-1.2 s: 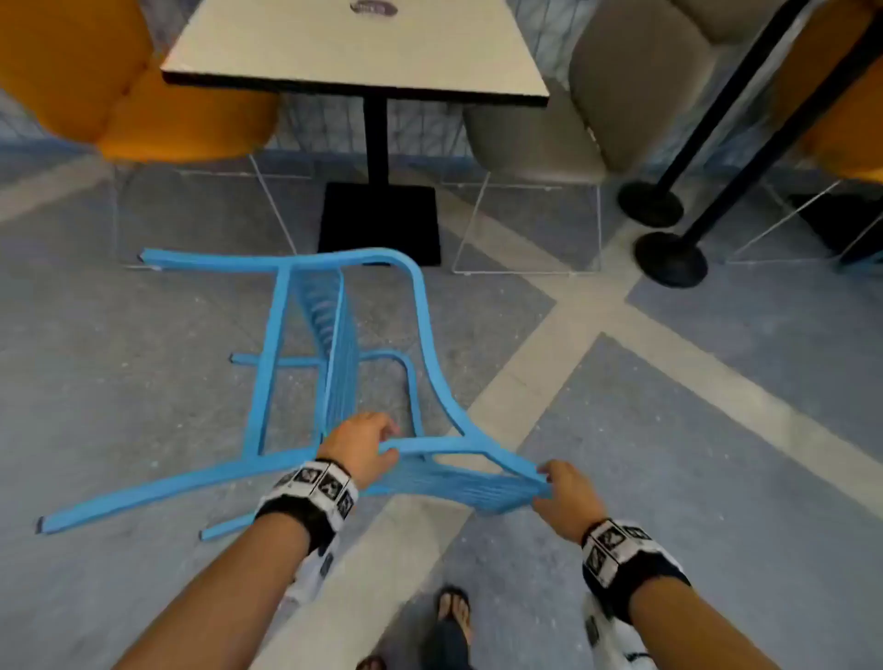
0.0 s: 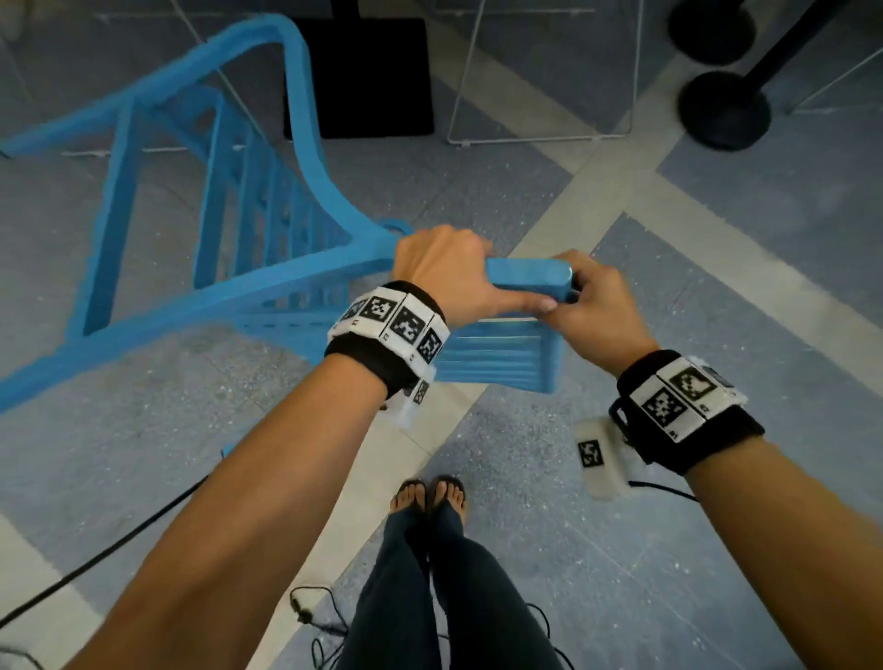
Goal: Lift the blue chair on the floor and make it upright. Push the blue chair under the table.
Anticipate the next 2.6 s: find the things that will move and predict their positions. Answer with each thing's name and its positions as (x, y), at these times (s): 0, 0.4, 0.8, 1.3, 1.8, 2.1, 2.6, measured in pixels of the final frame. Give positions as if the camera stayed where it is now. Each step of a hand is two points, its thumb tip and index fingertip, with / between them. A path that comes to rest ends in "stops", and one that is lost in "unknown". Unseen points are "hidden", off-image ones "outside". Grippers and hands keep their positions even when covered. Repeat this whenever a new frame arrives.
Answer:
blue slatted chair: (283, 263) (197, 269) (236, 477) (133, 605) (197, 628) (201, 658) (229, 535)
left hand: (560, 306)/(478, 294) (474, 211)/(367, 265) unknown
right hand: (526, 303)/(527, 282) (496, 371)/(541, 375) (496, 390)/(579, 377) (315, 600)/(399, 565) outside outside (446, 572)/(471, 583)

